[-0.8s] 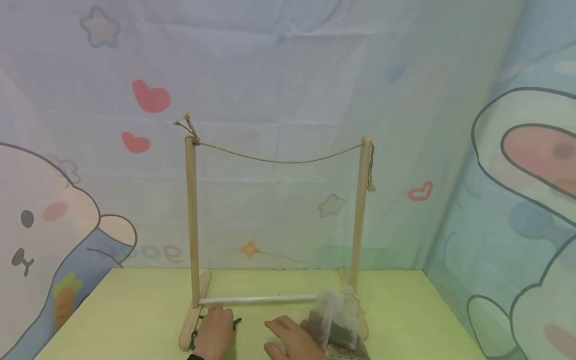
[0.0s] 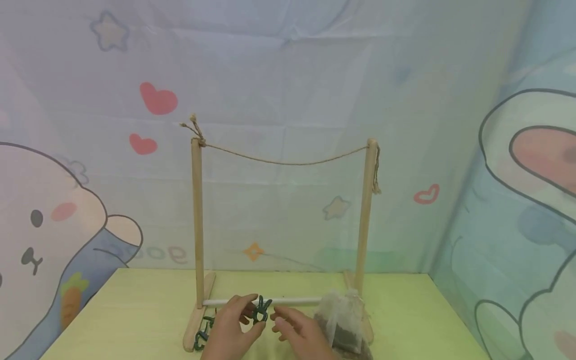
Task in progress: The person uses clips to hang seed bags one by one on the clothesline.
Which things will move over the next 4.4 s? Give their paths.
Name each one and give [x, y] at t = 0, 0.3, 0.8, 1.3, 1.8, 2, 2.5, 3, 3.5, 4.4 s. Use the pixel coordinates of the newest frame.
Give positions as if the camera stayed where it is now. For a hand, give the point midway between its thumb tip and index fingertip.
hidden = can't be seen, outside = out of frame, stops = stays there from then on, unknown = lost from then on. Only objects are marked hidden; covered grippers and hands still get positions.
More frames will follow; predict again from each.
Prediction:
green plastic clip: [261, 309] [271, 315] [275, 315] [274, 324] [261, 319] [258, 316] [250, 315] [252, 319] [249, 315] [237, 224]
mesh bag of brown seeds: [321, 319] [321, 319] [321, 319] [321, 319] [318, 326] [318, 328] [319, 326] [317, 329] [315, 330] [292, 297]
left hand: [274, 300] [286, 305] [285, 304] [281, 309] [271, 303] [267, 300] [260, 297] [262, 300] [260, 299] [248, 218]
right hand: [283, 301] [281, 304] [282, 306] [280, 312] [306, 301] [329, 297] [339, 298] [331, 295] [325, 305] [302, 271]

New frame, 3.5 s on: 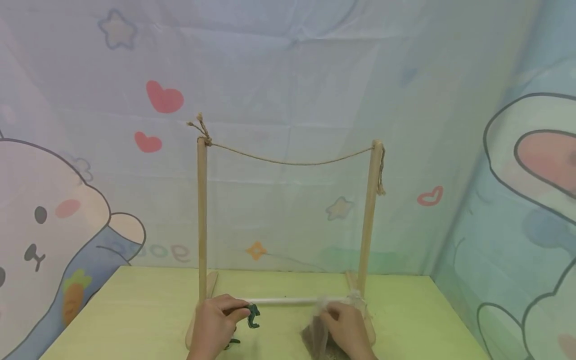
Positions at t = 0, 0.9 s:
green plastic clip: [252, 315] [243, 223]
mesh bag of brown seeds: [318, 330] [296, 297]
left hand: [263, 299] [253, 217]
right hand: [328, 305] [306, 271]

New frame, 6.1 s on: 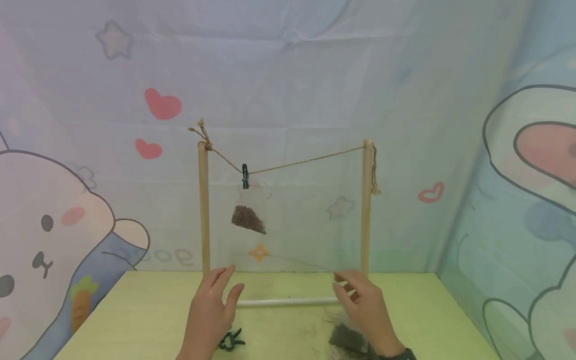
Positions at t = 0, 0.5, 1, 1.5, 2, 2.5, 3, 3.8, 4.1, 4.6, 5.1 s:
green plastic clip: [232, 341] [232, 341] [232, 341] [232, 341] [238, 337] [239, 339] [238, 339] [274, 327] [275, 328] [279, 329] [267, 321]
left hand: [250, 267] [264, 290] [270, 296] [253, 299] [252, 325] [251, 332] [252, 326] [284, 305] [286, 306] [286, 311] [279, 304]
right hand: [337, 271] [339, 289] [332, 297] [302, 310] [283, 327] [282, 330] [284, 329] [281, 318] [281, 320] [284, 320] [333, 289]

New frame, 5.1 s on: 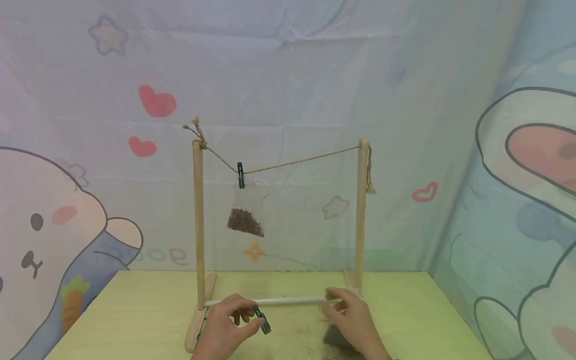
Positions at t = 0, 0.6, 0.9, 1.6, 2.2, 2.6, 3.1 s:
green plastic clip: [262, 320] [259, 322] [259, 326] [258, 301] [260, 231] [261, 195] [261, 169]
mesh bag of black seeds: [337, 334] [345, 324] [344, 323] [337, 323] [309, 283] [302, 257] [292, 222]
left hand: [274, 303] [271, 305] [270, 307] [268, 288] [270, 226] [271, 192] [270, 166]
right hand: [328, 288] [358, 291] [357, 293] [345, 294] [316, 253] [306, 227] [298, 197]

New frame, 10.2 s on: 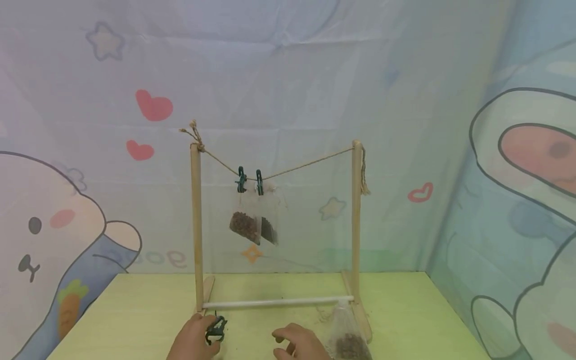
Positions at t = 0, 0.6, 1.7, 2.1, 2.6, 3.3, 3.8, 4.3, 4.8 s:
green plastic clip: [213, 332] [255, 311] [274, 314] [272, 319] [268, 317] [262, 323] [262, 324] [261, 320] [265, 301]
mesh bag of brown seeds: [348, 336] [348, 336] [348, 336] [348, 336] [348, 336] [339, 336] [339, 336] [340, 334] [325, 312]
left hand: [234, 320] [270, 298] [282, 295] [283, 303] [279, 303] [274, 303] [273, 305] [273, 301] [271, 285]
right hand: [282, 329] [291, 303] [287, 316] [287, 321] [296, 311] [349, 297] [350, 303] [347, 307] [331, 289]

